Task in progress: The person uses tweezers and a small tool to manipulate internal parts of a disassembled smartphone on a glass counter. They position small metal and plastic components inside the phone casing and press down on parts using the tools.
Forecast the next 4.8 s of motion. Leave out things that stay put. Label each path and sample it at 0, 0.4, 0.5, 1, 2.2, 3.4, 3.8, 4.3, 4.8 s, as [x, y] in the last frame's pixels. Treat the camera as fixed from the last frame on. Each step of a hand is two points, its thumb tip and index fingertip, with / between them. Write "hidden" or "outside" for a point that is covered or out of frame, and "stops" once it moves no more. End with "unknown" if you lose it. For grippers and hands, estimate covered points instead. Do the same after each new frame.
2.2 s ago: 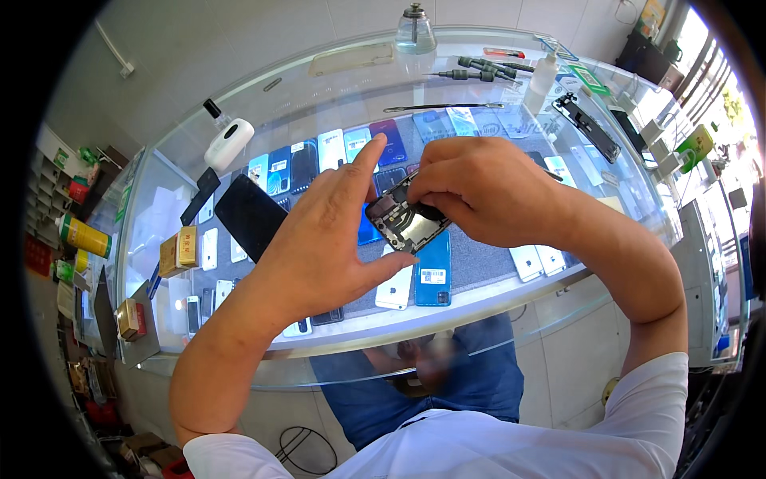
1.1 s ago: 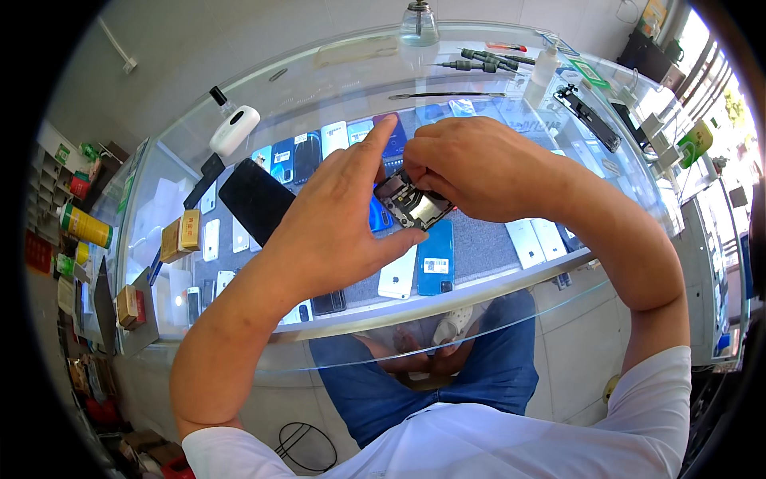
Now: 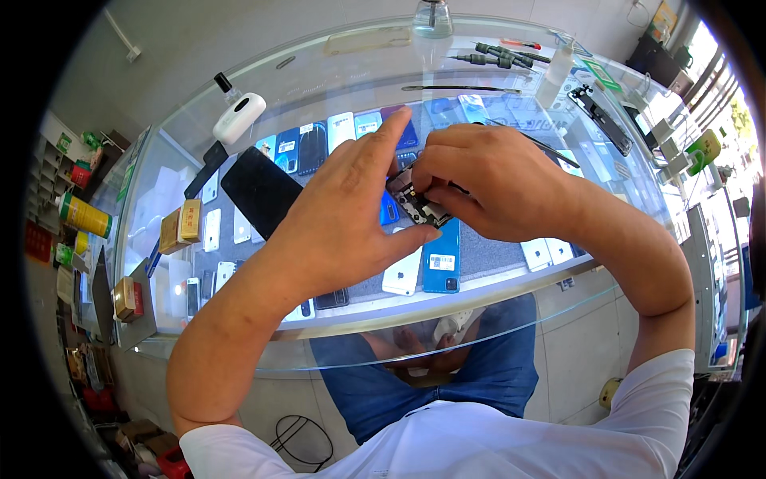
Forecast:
opened smartphone casing: [426, 202] [429, 201] [439, 193] [431, 196] [429, 201] [427, 202] [422, 203] [427, 198] [429, 201]
right hand: [436, 194]/[420, 189] [442, 182]/[434, 176] [454, 175]/[445, 168] [458, 186]/[454, 179] [440, 179]/[440, 172] [436, 187]/[434, 175] [439, 186]/[437, 176] [438, 186]/[424, 168] [431, 181]/[423, 172]

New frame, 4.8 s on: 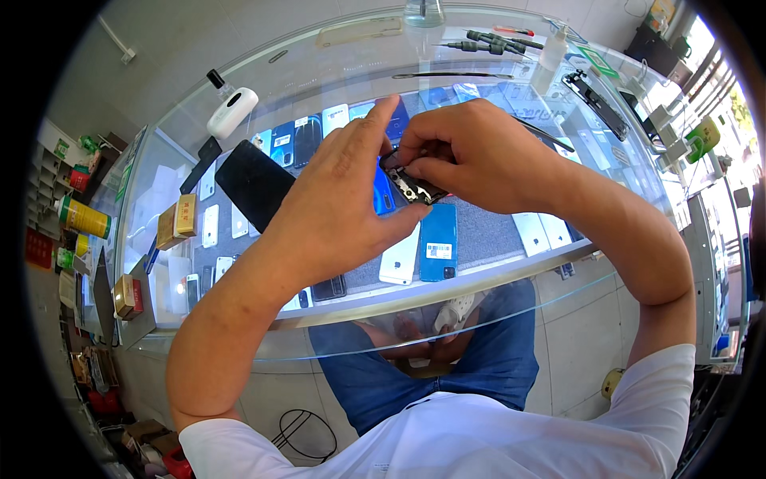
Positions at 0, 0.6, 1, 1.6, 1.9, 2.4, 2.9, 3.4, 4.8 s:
opened smartphone casing: [421, 187] [440, 178] [443, 163] [443, 163] [443, 163] [443, 163] [446, 162] [433, 213] [443, 215]
small black flex cable part: [410, 183] [410, 166] [399, 158] [361, 106] [321, 51] [323, 58] [332, 55] stops
left hand: [409, 210]/[398, 99] [413, 211]/[388, 105] [416, 182]/[393, 139] [363, 130]/[344, 105] [320, 67]/[308, 56] [318, 64]/[305, 54] [397, 202]/[371, 117] [371, 191]/[388, 161] [397, 214]/[419, 207]
right hand: [422, 167]/[414, 158] [429, 139]/[421, 137] [419, 135]/[417, 133] [434, 100]/[430, 99] [450, 78]/[444, 82] [462, 74]/[452, 70] [480, 155]/[451, 121] [476, 147]/[453, 131] outside

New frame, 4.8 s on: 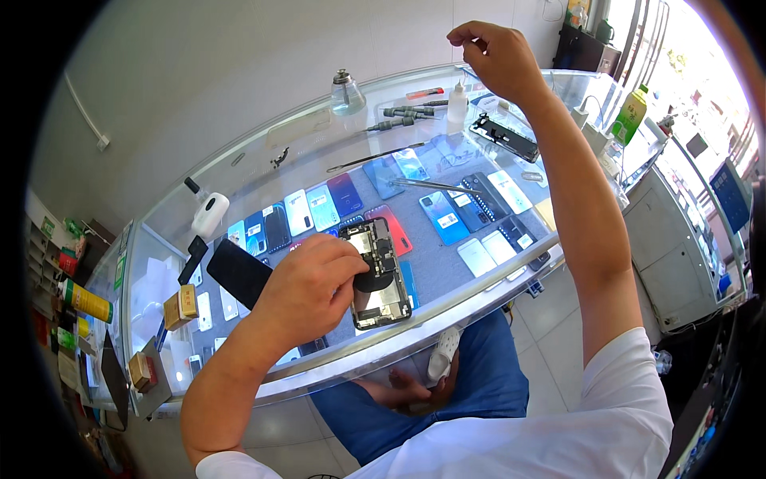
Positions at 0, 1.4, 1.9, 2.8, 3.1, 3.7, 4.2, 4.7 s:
gray precision screwdriver: [405, 114] [405, 114] [405, 114] [403, 111] [399, 71] [367, 169] [375, 165] [375, 167]
right hand: [466, 44]/[452, 38] [406, 87]/[397, 90] [413, 100]/[408, 101] [413, 113]/[412, 105] [397, 76]/[403, 74] [363, 164]/[354, 138] [368, 168]/[373, 152] [364, 160]/[365, 149]

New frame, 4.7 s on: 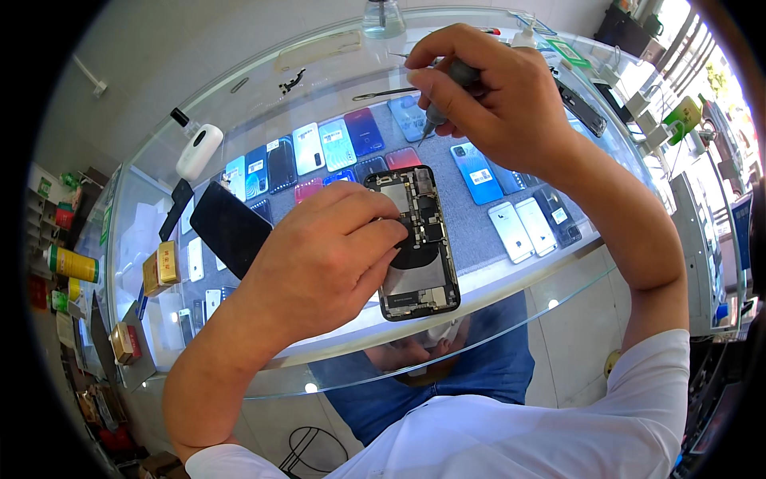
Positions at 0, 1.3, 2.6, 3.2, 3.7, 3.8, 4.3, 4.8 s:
gray precision screwdriver: [448, 96] [424, 120] [435, 109] [439, 103] [441, 100] [435, 102] [455, 73] [497, 27]
left hand: [381, 256]/[397, 238] [381, 246]/[393, 234] [393, 206]/[393, 196] [393, 201]/[392, 190] [389, 196]/[393, 178] [390, 192]/[392, 173] [347, 149]/[340, 145] [332, 120]/[321, 126]
right hand: [416, 87]/[417, 73] [419, 123]/[392, 94] [420, 91]/[408, 82] [421, 87]/[408, 79] [418, 85]/[407, 77] [415, 81]/[404, 77] [438, 40]/[430, 40] outside/[476, 5]

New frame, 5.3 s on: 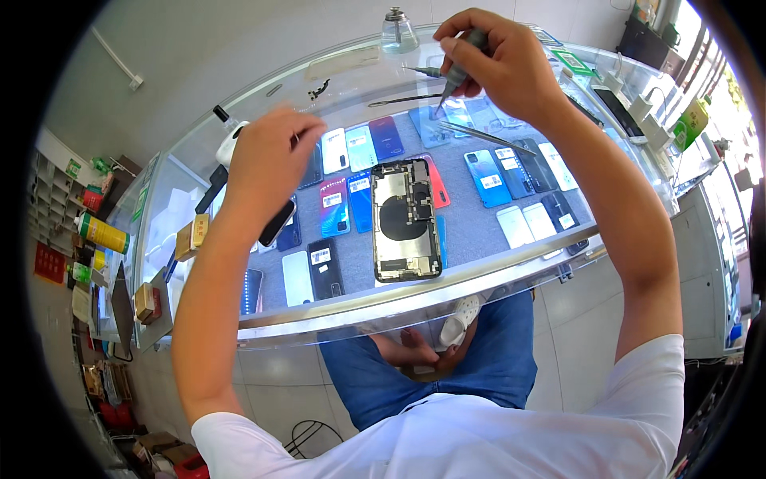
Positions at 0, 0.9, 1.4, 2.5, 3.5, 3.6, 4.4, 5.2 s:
gray precision screwdriver: [461, 67] [427, 130] [425, 131] [423, 132] [416, 138] [416, 136] [402, 131] [416, 97]
left hand: [319, 137]/[321, 130] [375, 243]/[387, 210] [375, 241]/[387, 211] [377, 239]/[390, 210] [379, 234]/[391, 209] [379, 234]/[391, 209] [349, 173]/[348, 166] [357, 161]/[350, 158]
right hand: [446, 47]/[438, 43] [411, 118]/[401, 114] [411, 124]/[398, 115] [406, 131]/[388, 123] [403, 141]/[390, 124] [403, 139]/[391, 124] [383, 131]/[383, 115] [399, 78]/[398, 74]

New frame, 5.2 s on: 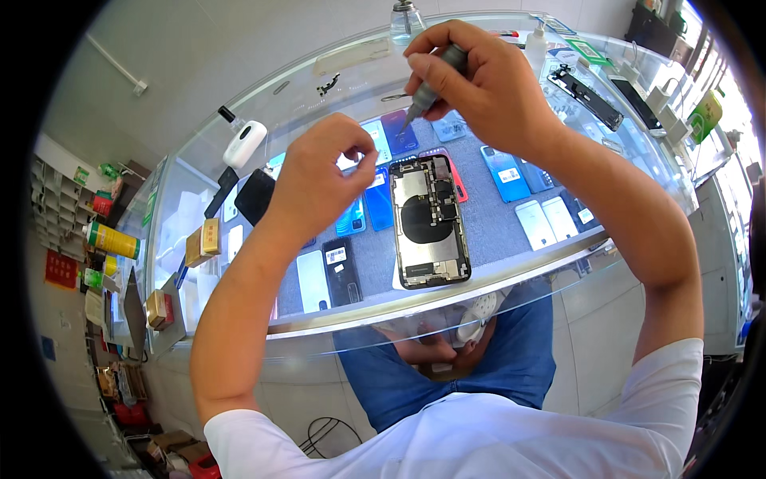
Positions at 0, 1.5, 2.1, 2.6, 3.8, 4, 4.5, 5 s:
opened smartphone casing: [429, 220] [427, 221] [456, 216] [456, 193] [461, 190] [463, 189] [463, 190] [443, 198]
gray precision screwdriver: [434, 86] [474, 78] [451, 134] hidden [373, 207] [371, 219] [395, 264] [399, 269]
metal tweezers: hidden [513, 131] hidden hidden [486, 121] [518, 115] [537, 183] [511, 198]
left hand: [372, 156]/[365, 153] [376, 192]/[376, 184] [404, 254]/[430, 230] [382, 212]/[380, 181] [389, 189]/[365, 199] [378, 209]/[399, 187] [409, 244]/[424, 220] [405, 247]/[424, 219]
right hand: [416, 66]/[414, 62] [445, 64]/[430, 61] [438, 149]/[418, 138] [438, 155]/[435, 149] [496, 116]/[467, 97] [502, 64]/[477, 71] [465, 180]/[439, 157] [464, 193]/[454, 178]

